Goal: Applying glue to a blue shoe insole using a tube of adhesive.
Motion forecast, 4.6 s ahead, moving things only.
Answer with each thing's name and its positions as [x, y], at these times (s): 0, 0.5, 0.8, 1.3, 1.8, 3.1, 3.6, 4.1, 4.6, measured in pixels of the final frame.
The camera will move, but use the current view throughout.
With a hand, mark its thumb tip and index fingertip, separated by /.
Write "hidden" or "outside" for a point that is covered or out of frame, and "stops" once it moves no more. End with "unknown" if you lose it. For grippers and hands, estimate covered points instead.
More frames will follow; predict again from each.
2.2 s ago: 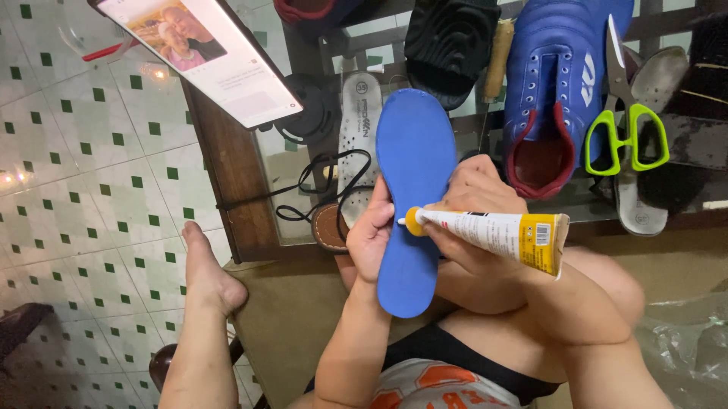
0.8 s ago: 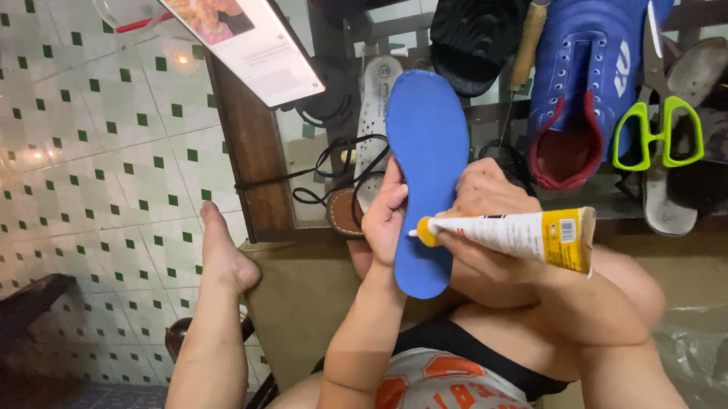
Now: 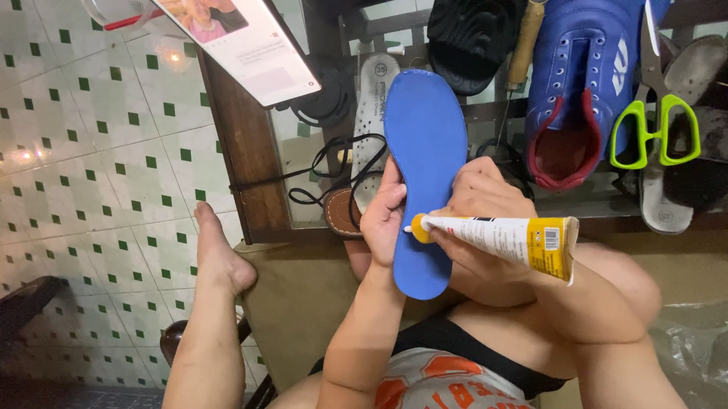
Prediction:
blue shoe insole: [425, 180] [425, 180] [423, 178] [419, 177] [418, 174] [414, 172] stops
yellow and white glue tube: [498, 240] [497, 240] [490, 247] [487, 253] [486, 258] [479, 269] [480, 262] stops
left hand: [404, 188]/[401, 140] [404, 186]/[402, 140] [405, 182]/[403, 135] [402, 183]/[397, 125] [402, 183]/[397, 124] [395, 185]/[390, 126] stops
right hand: [433, 224]/[430, 215] [432, 217]/[436, 212] [418, 237]/[437, 234] [409, 231]/[436, 242] [413, 249]/[412, 243] [416, 272]/[408, 260] [414, 267]/[407, 251] [416, 263]/[408, 251] [416, 273]/[404, 255]

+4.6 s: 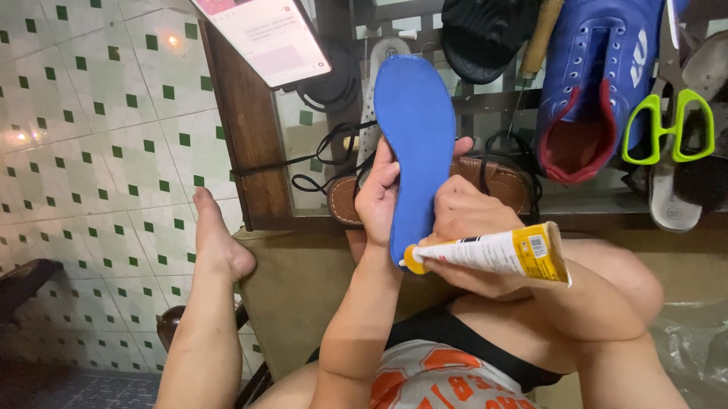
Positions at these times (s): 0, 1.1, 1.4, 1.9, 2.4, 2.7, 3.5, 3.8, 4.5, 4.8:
blue shoe insole: [420, 160] [420, 158] [421, 160] [420, 160] [417, 160] [416, 160] [372, 165] [262, 213] [240, 248] [239, 251]
yellow and white glue tube: [491, 253] [491, 244] [492, 243] [491, 238] [490, 247] [490, 250] [538, 247] [530, 264] [518, 274] [521, 268]
left hand: [402, 172]/[397, 113] [402, 171]/[399, 111] [404, 172]/[400, 112] [403, 169]/[398, 111] [401, 174]/[396, 114] [401, 174]/[396, 115] [358, 190]/[367, 141] [283, 259]/[304, 184] [280, 290]/[287, 212] [278, 293]/[270, 220]
right hand: [425, 262]/[413, 244] [429, 263]/[415, 248] [429, 261]/[415, 246] [430, 255]/[416, 234] [426, 271]/[413, 254] [425, 271]/[413, 255] [460, 264]/[451, 246] [450, 278]/[440, 262] [441, 280]/[432, 270] [440, 273]/[435, 259]

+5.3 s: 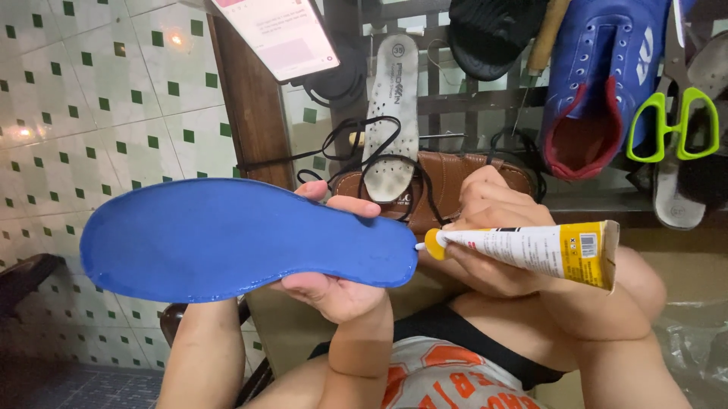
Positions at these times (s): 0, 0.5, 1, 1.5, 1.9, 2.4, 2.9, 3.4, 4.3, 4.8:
blue shoe insole: [249, 237] [239, 262] [233, 271] [234, 270] [234, 267] [236, 251] [244, 234] [276, 198] [274, 197] [278, 191]
yellow and white glue tube: [524, 249] [519, 265] [514, 263] [515, 266] [514, 261] [513, 231] [515, 236] stops
left hand: [289, 280]/[269, 214] [290, 299]/[266, 222] [289, 303]/[286, 215] [289, 306]/[292, 210] [280, 302]/[247, 217] [285, 293]/[231, 214] [284, 276]/[240, 227] [289, 240]/[252, 198] [287, 238]/[254, 195] [291, 231]/[254, 190]
right hand: [444, 246]/[450, 241] [438, 258]/[446, 256] [430, 258]/[444, 254] [436, 260]/[447, 260] [436, 254]/[456, 253] [441, 232]/[447, 234] [440, 236]/[444, 232] [438, 235]/[441, 230] [441, 241]/[454, 239] [441, 239]/[450, 238]

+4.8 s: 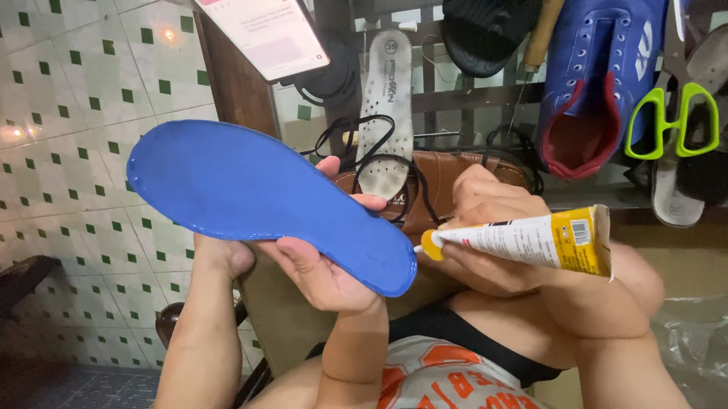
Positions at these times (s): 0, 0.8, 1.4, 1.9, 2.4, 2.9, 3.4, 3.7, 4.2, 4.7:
blue shoe insole: [272, 198] [312, 177] [342, 175] [356, 175] [356, 176] [365, 178] [370, 179] [374, 179] [388, 183] [396, 188]
yellow and white glue tube: [520, 241] [519, 237] [519, 234] [522, 232] [518, 244] [526, 224] [528, 227] [527, 226] [533, 216] [537, 207]
left hand: [285, 239]/[247, 197] [302, 201]/[281, 154] [325, 187]/[329, 140] [340, 182]/[335, 134] [338, 184]/[331, 132] [347, 183]/[348, 138] [353, 186]/[355, 138] [357, 185]/[361, 138] [368, 188]/[376, 141] [380, 194]/[382, 144]
right hand: [441, 245]/[450, 244] [442, 240]/[450, 235] [442, 235]/[451, 230] [443, 234]/[460, 233] [439, 255]/[454, 250] [448, 229]/[457, 225] [447, 225]/[459, 225] [448, 223]/[459, 221] [453, 215]/[461, 213] [460, 205]/[473, 207]

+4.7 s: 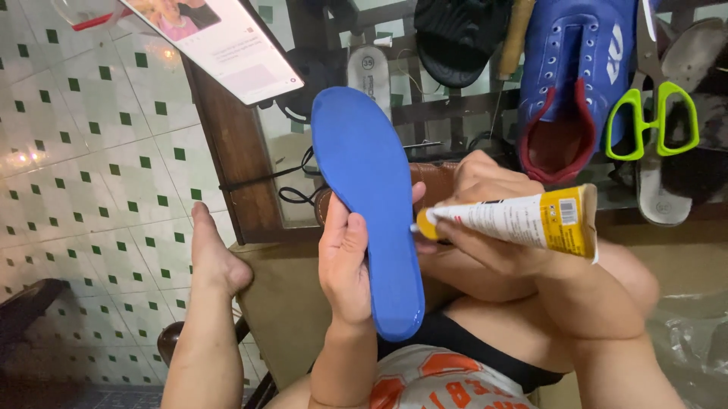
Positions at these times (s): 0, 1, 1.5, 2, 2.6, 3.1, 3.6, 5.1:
blue shoe insole: [374, 206] [371, 205] [372, 208] [376, 207] [378, 209] [379, 211] [387, 218] [396, 240]
yellow and white glue tube: [511, 220] [513, 241] [519, 219] [516, 222] [521, 217] [524, 214] [539, 204] [551, 202]
left hand: [356, 214]/[360, 162] [351, 214]/[356, 160] [353, 217]/[362, 167] [358, 218]/[364, 165] [360, 219]/[367, 169] [359, 224]/[371, 175] [367, 229]/[379, 183] [378, 245]/[395, 202]
right hand: [436, 221]/[449, 222] [437, 245]/[447, 242] [441, 214]/[445, 215] [437, 227]/[452, 228] [439, 212]/[451, 213] [445, 213]/[450, 216] [458, 194]/[460, 194] [469, 195]/[472, 194]

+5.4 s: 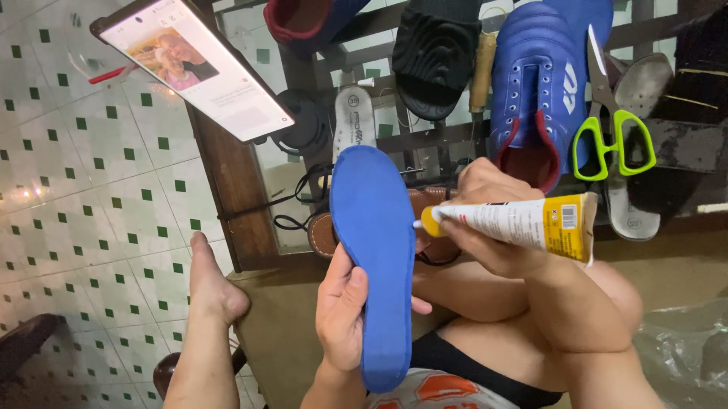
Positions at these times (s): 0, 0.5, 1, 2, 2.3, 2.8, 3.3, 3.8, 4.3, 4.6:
blue shoe insole: [379, 260] [376, 256] [378, 257] [385, 269] [387, 270] [390, 270] [398, 274] [402, 278] [400, 277] [393, 272]
yellow and white glue tube: [511, 224] [506, 225] [507, 224] [517, 215] [517, 217] [519, 217] [528, 207] [533, 208] [532, 207] [523, 225]
left hand: [359, 267]/[376, 224] [357, 265]/[371, 223] [359, 266]/[373, 225] [365, 274]/[383, 228] [367, 274]/[383, 227] [369, 275]/[387, 231] [379, 279]/[396, 234] [384, 283]/[403, 240] [381, 281]/[400, 239] [372, 275]/[390, 232]
right hand: [440, 220]/[444, 219] [434, 225]/[442, 227] [437, 222]/[448, 224] [446, 206]/[450, 212] [445, 208]/[457, 217] [448, 212]/[460, 217] [459, 197]/[466, 202] [462, 204]/[477, 209] [465, 205]/[472, 209] [456, 230]/[475, 232]

